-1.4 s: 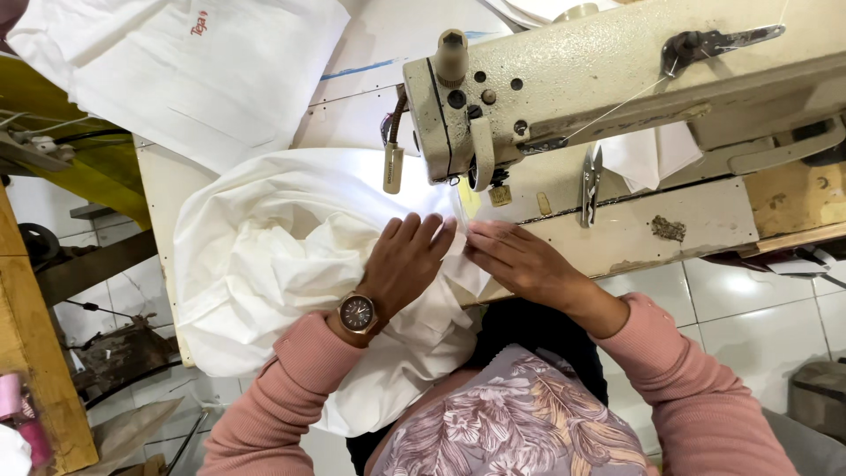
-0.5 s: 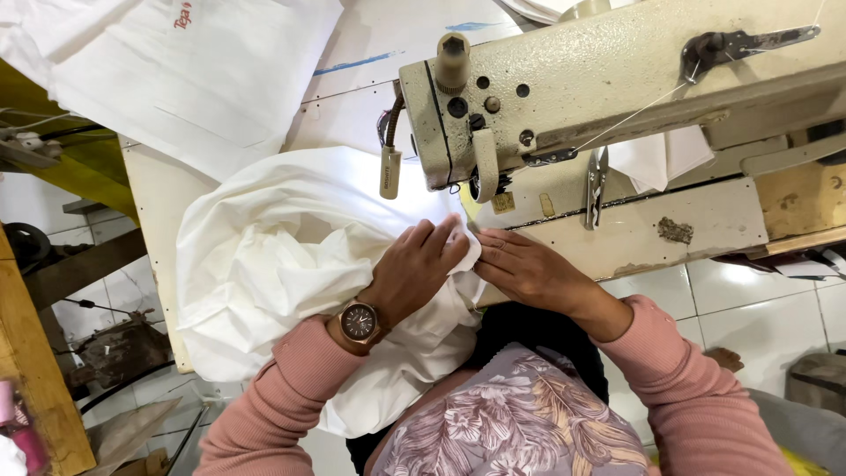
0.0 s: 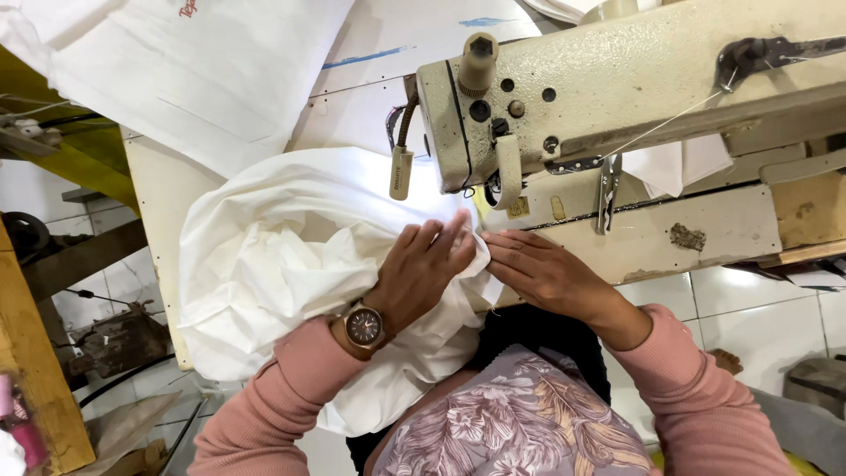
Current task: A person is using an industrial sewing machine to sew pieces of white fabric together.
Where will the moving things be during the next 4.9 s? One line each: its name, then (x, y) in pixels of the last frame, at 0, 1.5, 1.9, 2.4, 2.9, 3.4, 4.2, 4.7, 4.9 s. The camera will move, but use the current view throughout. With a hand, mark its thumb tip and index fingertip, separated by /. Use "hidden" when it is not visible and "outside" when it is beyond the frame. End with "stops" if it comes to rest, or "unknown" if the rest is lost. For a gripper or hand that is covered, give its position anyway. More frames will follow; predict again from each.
white fabric garment: (321, 271) (308, 260) (312, 257) (309, 255) (302, 247) (306, 245) (308, 254) stops
left hand: (454, 248)/(474, 234) (452, 231)/(468, 217) (448, 229)/(467, 213) (447, 225)/(465, 210) (437, 218)/(454, 204) (440, 213)/(447, 215) (433, 223)/(444, 199) (448, 234)/(462, 215) (458, 235)/(464, 220)
right hand: (497, 275)/(483, 264) (489, 252)/(474, 239) (490, 248)/(473, 238) (489, 245)/(469, 235) (475, 243)/(463, 235) (468, 247)/(463, 244) (467, 259)/(460, 236) (476, 250)/(475, 241) (467, 286)/(465, 267)

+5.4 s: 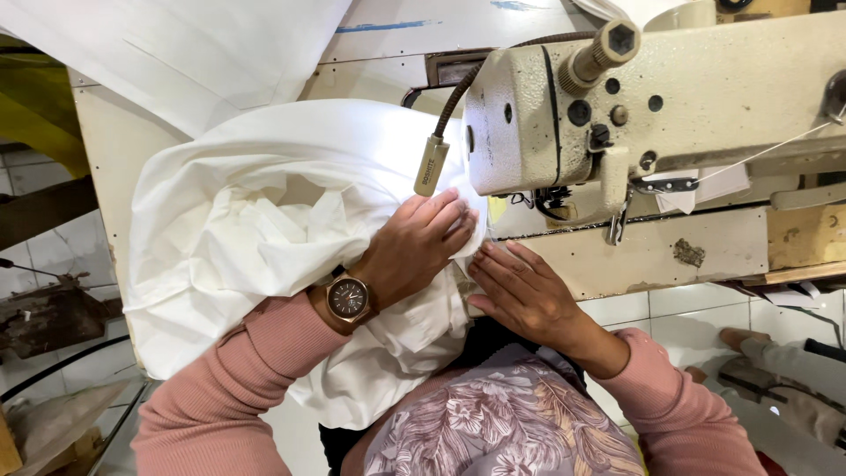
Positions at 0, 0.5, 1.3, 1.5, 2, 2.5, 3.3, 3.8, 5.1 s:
white fabric garment: (293, 241) (292, 233) (293, 222) (297, 221) (298, 223) (312, 230) (333, 280) (327, 260) (322, 243)
left hand: (466, 247)/(475, 216) (463, 225)/(474, 202) (460, 221)/(462, 213) (453, 223)/(470, 211) (452, 217)/(473, 192) (466, 251)/(463, 237) (441, 277)/(429, 275) (466, 254)/(468, 220) (435, 195)/(430, 217)
right hand: (466, 296)/(468, 269) (462, 286)/(466, 260) (456, 271)/(463, 244) (457, 272)/(465, 245) (456, 264)/(462, 238) (462, 258)/(466, 236) (487, 230)/(481, 219) (499, 249)/(480, 234) (486, 223)/(480, 216)

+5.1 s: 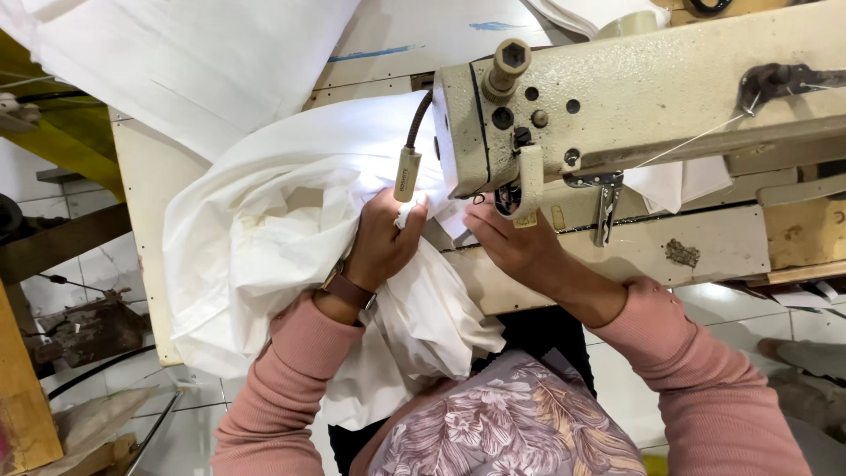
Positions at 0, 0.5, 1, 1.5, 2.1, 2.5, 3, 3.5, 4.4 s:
white fabric garment: (317, 245) (316, 229) (313, 230) (311, 228) (313, 228) (312, 226) (311, 225) (315, 225) (304, 221)
left hand: (420, 198)/(419, 220) (451, 232)/(449, 224) (467, 242)/(467, 211) (465, 221)/(459, 208) (446, 231)/(458, 209) (450, 235)/(460, 212) (450, 228)/(456, 213) (447, 219)/(447, 204) (445, 231)/(457, 199)
right hand: (470, 224)/(463, 217) (455, 253)/(455, 232) (461, 259)/(456, 247) (457, 252)/(453, 236) (452, 247)/(453, 238) (458, 247)/(458, 237) (457, 246)/(457, 231) (463, 245)/(451, 235) (530, 228)/(543, 208)

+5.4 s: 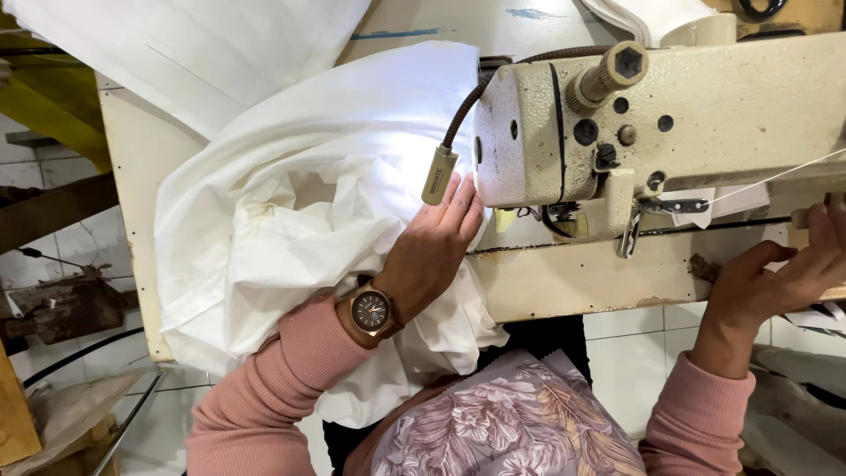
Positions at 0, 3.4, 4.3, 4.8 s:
white fabric garment: (317, 218) (236, 318) (246, 351) (247, 350)
metal thread snips: (631, 231) (631, 231) (395, 320) (372, 318)
left hand: (456, 222)/(481, 193) (333, 320)/(341, 277) (364, 352)/(364, 332) (363, 353)/(365, 333)
right hand: (799, 258)/(814, 209) outside (410, 324)/(400, 297) (376, 319)/(382, 294)

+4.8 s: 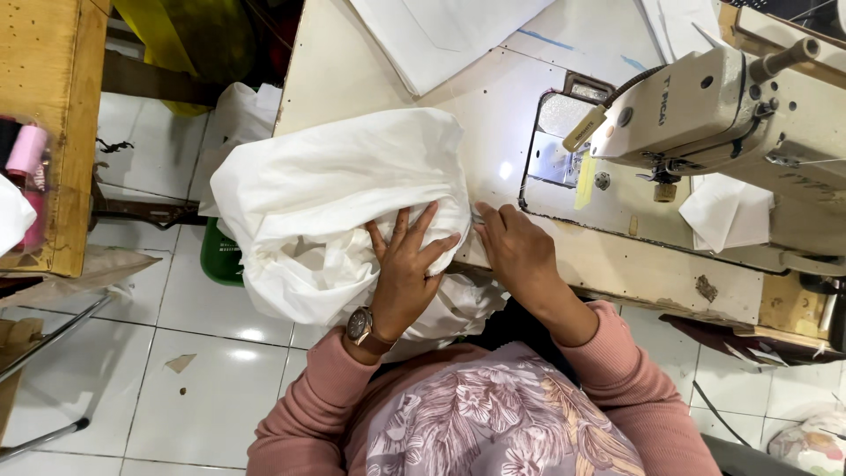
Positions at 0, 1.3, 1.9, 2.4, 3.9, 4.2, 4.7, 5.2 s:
white fabric garment: (344, 225) (445, 300) (432, 276) (432, 274) (425, 282) (418, 282) (441, 300) (451, 312)
metal thread snips: (480, 221) (685, 291) (677, 261) (678, 253) (606, 301) (564, 281) (563, 357) (545, 321)
left hand: (444, 260)/(455, 240) (513, 279)/(522, 276) (497, 286)/(543, 283) (491, 297)/(558, 280) (512, 311)/(508, 275) (515, 350)/(504, 336) (491, 329)/(502, 322) (515, 365)/(496, 341)
right hand: (475, 228)/(484, 210) (654, 290)/(657, 298) (641, 257)/(650, 260) (649, 255)/(643, 240) (593, 290)/(586, 264) (550, 285)/(554, 281) (561, 327)/(559, 331) (535, 326)/(562, 281)

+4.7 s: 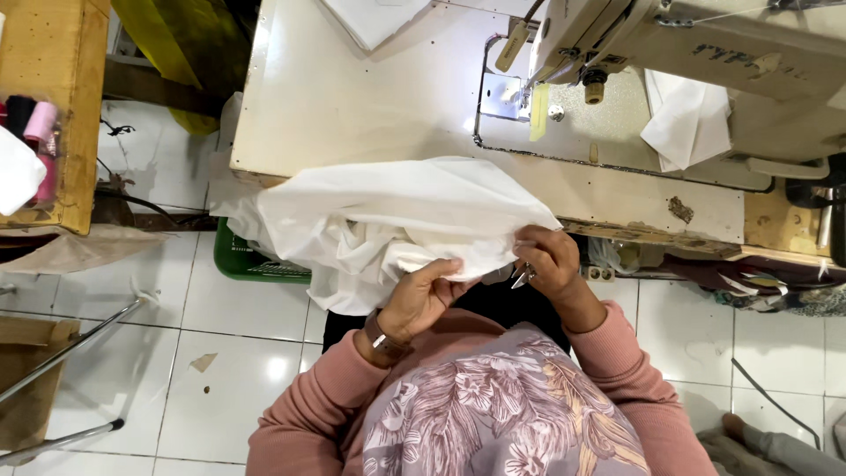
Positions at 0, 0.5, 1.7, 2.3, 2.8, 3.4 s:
white fabric garment: (403, 231) (406, 231) (490, 173) stops
metal thread snips: (525, 275) (473, 206) (516, 234) stops
left hand: (454, 257)/(468, 253) (469, 276)/(454, 261) (529, 200)/(503, 189) (522, 211)/(515, 205) stops
right hand: (517, 243)/(517, 249) (462, 211)/(470, 152) (523, 225)/(493, 228) (529, 217)/(502, 237) stops

